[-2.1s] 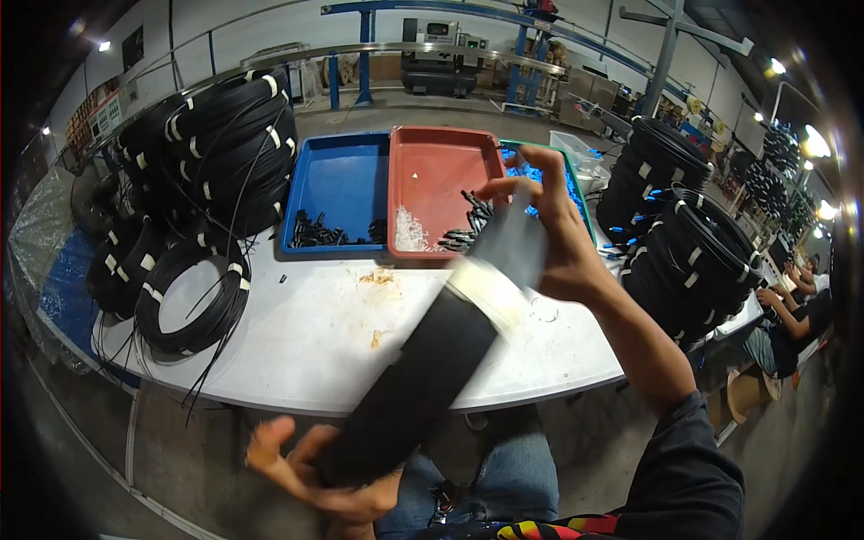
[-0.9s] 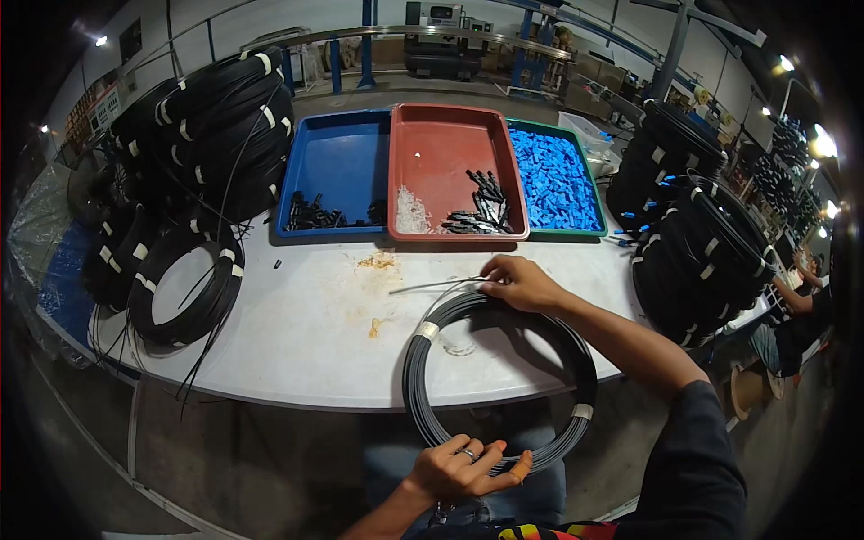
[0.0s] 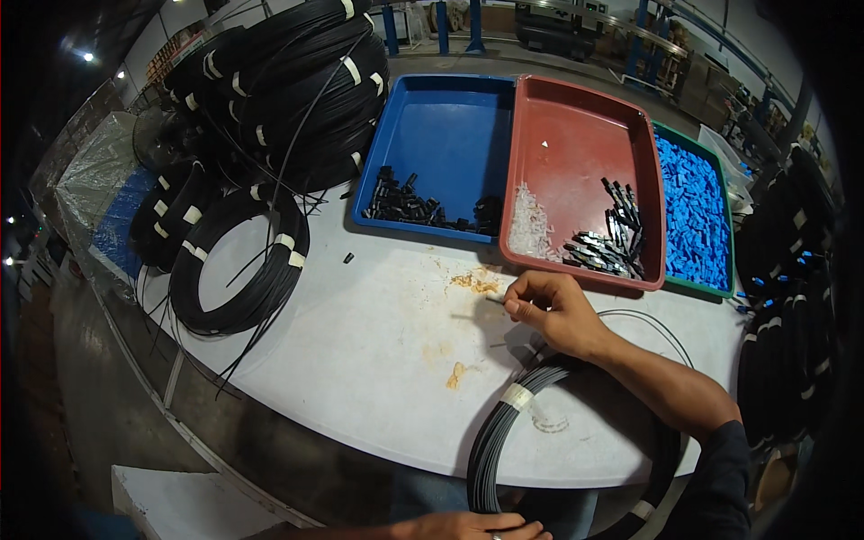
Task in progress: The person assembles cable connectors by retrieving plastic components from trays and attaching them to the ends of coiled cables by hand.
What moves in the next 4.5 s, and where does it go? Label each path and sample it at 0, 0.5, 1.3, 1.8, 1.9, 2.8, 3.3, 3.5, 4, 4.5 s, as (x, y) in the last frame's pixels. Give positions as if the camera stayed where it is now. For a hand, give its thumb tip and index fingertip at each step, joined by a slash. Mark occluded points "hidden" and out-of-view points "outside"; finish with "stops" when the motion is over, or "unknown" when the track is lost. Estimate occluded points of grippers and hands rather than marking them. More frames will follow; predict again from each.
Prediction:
small black connector cap: hidden hidden hidden hidden hidden (427, 191) (526, 229) (562, 265) (578, 305) (581, 306)
left hand: outside (382, 201)/(383, 199) (391, 187)/(399, 180) (412, 202)/(415, 193) (412, 207)/(416, 198) (423, 200)/(420, 188) (524, 241)/(516, 222) (560, 277)/(555, 259) (571, 313)/(572, 296) (578, 314)/(575, 300)
right hand: (507, 306)/(508, 308) (500, 322)/(502, 327) (501, 324)/(504, 332) (501, 323)/(504, 331) (500, 325)/(504, 332) (502, 322)/(505, 328) (595, 282)/(597, 279) (607, 292)/(610, 292) (609, 314)/(616, 311) (614, 318)/(619, 316)

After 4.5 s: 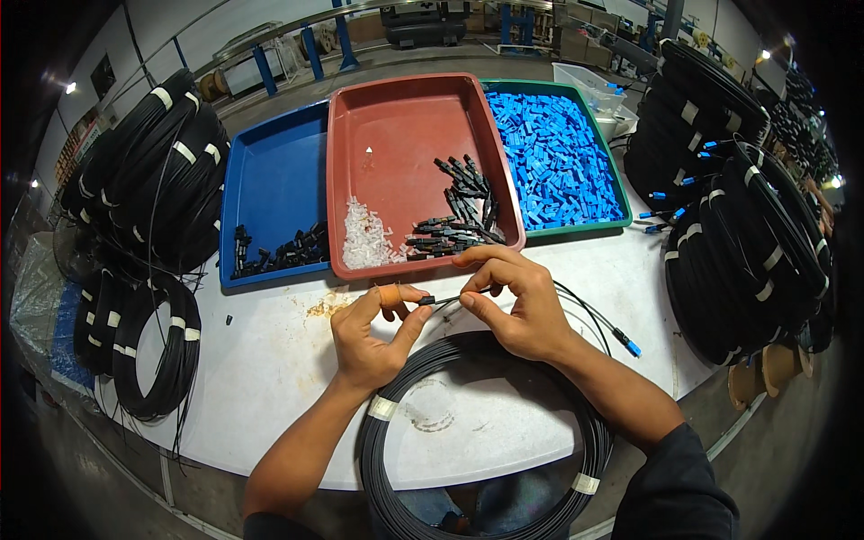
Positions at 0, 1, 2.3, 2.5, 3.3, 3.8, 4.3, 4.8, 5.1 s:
small black connector cap: (425, 300) (432, 308) (434, 309) (423, 310) (243, 242) hidden hidden hidden hidden
small black connector cap: hidden hidden hidden hidden hidden hidden hidden (332, 216) (427, 273)
left hand: (426, 309)/(416, 297) (429, 319)/(420, 307) (431, 322)/(424, 310) (425, 321)/(418, 311) (237, 247)/(245, 234) (263, 253)/(271, 244) (280, 252)/(284, 241) (331, 227)/(328, 214) (424, 284)/(420, 269)
right hand: (467, 301)/(473, 296) (465, 305)/(471, 307) (471, 308)/(476, 303) (467, 309)/(472, 302) (482, 316)/(467, 311) (498, 318)/(448, 308) (501, 320)/(449, 310) (486, 286)/(468, 276) (486, 275)/(488, 268)

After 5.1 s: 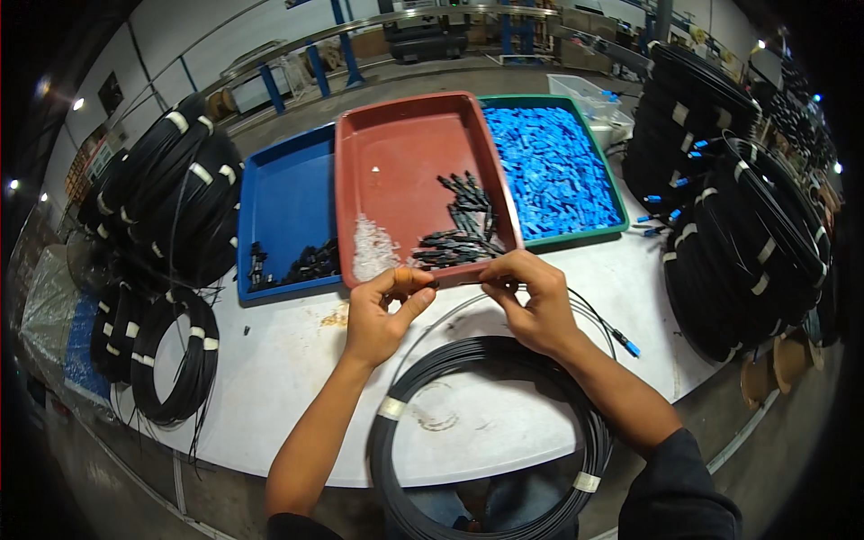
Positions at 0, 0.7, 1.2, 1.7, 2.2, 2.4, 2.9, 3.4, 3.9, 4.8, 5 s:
small black connector cap: (433, 283) (452, 304) (472, 316) (472, 327) hidden hidden hidden hidden hidden hidden hidden
left hand: (431, 294)/(427, 280) (451, 316)/(446, 296) (468, 327)/(466, 309) (463, 332)/(462, 328) (458, 333)/(462, 317) (445, 312)/(454, 294) (442, 263)/(454, 227) (484, 202)/(489, 172) (438, 262)/(438, 243) (455, 242)/(452, 231) (455, 257)/(458, 242)
right hand: (488, 284)/(489, 277) (491, 302)/(492, 297) (494, 315)/(484, 310) (478, 335)/(471, 317) (481, 335)/(475, 322) (480, 335)/(475, 324) (476, 342)/(474, 332) stops

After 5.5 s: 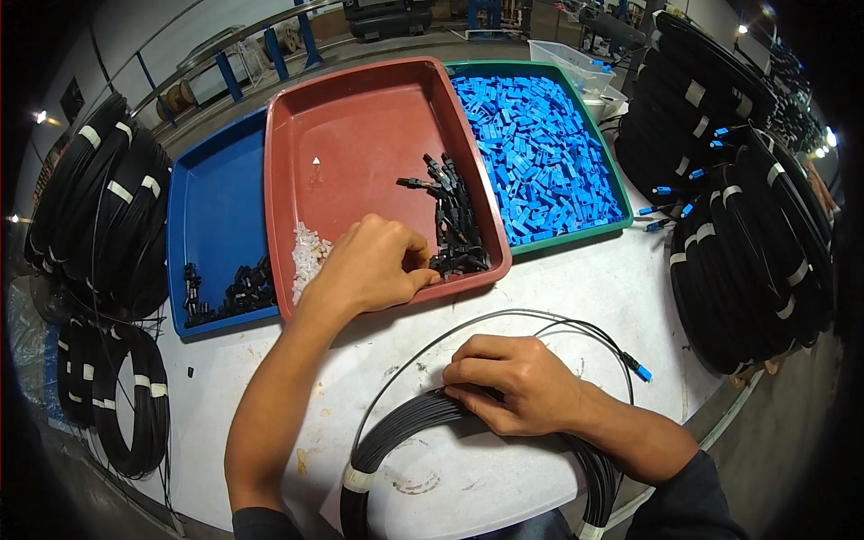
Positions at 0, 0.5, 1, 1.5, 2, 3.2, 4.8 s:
long black connector body: hidden hidden (412, 262) (412, 303) (440, 331) (429, 342) (434, 360)
left hand: (417, 277)/(415, 261) (407, 246)/(415, 230) (402, 257)/(406, 243) (402, 314)/(407, 292) (437, 345)/(438, 322) (427, 343)/(426, 323) (445, 362)/(445, 349)
right hand: (455, 395)/(450, 381) (456, 397)/(450, 384) (457, 396)/(452, 383) (461, 361)/(454, 350) (455, 364)/(447, 355) (483, 337)/(475, 329) (467, 357)/(472, 347)

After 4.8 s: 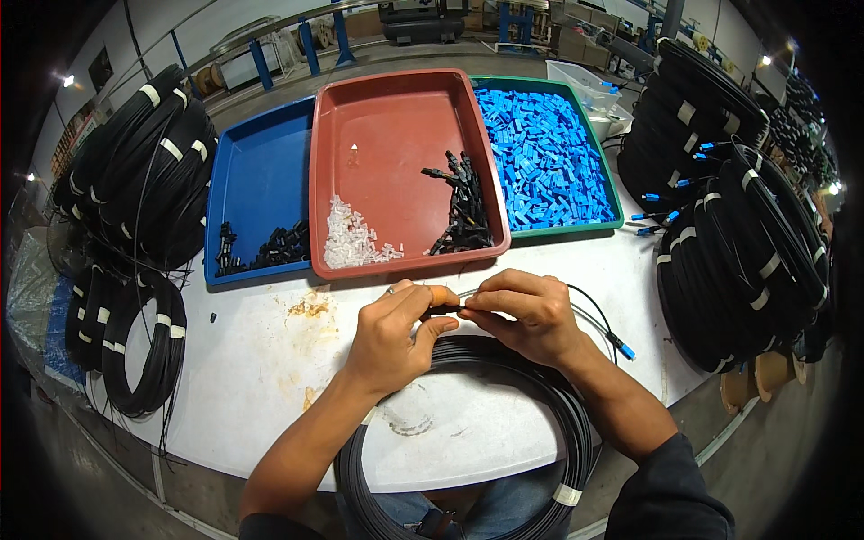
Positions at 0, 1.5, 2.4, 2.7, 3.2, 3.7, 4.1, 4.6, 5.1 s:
small black connector cap: hidden hidden hidden hidden (481, 310) (467, 314) stops
long black connector body: (440, 310) (448, 314) (445, 325) (444, 329) (439, 321) (436, 320) (448, 322) (441, 317) (434, 317)
left hand: (449, 314)/(450, 301) (454, 320)/(451, 305) (455, 330)/(455, 318) (455, 334)/(456, 321) (452, 325)/(449, 313) (453, 322)/(452, 309) (465, 332)/(458, 305) (449, 323)/(446, 306) (450, 323)/(448, 309)
right hand: (468, 313)/(473, 302) (470, 318)/(474, 307) (473, 326)/(476, 317) (470, 330)/(475, 322) (476, 328)/(474, 309) (477, 317)/(473, 306) (479, 314)/(474, 305) (478, 312)/(476, 306) (475, 320)/(473, 315)

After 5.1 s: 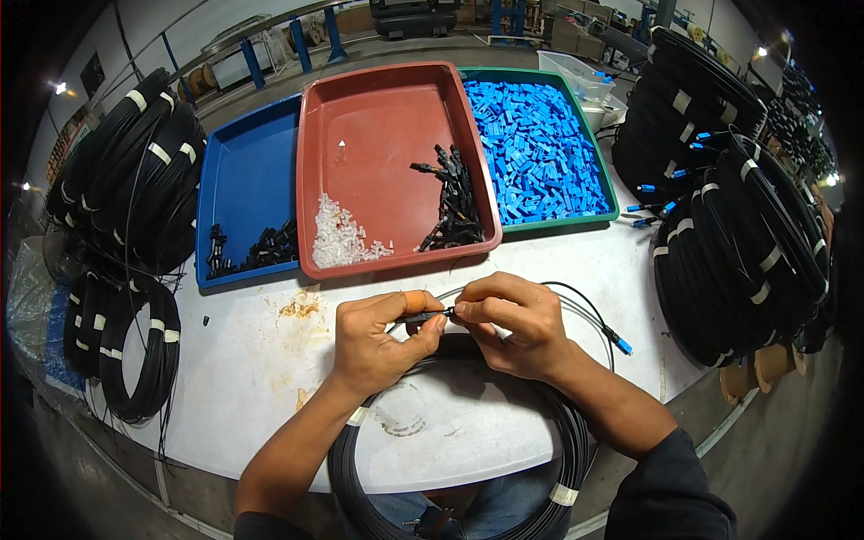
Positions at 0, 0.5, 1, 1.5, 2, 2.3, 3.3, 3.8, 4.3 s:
long black connector body: (424, 316) (424, 319) (431, 318) (438, 317) (446, 316) (447, 316) hidden hidden hidden
left hand: (441, 322)/(438, 307) (447, 320)/(447, 309) (451, 321)/(451, 302) (445, 322)/(446, 314) (445, 324)/(446, 311) (443, 327)/(444, 314) (437, 328)/(441, 323) (439, 327)/(446, 325) (442, 334)/(450, 329)
right hand: (466, 318)/(463, 313) (472, 322)/(479, 323) (476, 317)/(474, 312) (473, 316)/(462, 304) (476, 314)/(466, 297) (464, 312)/(468, 299) (464, 319)/(458, 306) (463, 321)/(458, 310) (470, 322)/(462, 312)

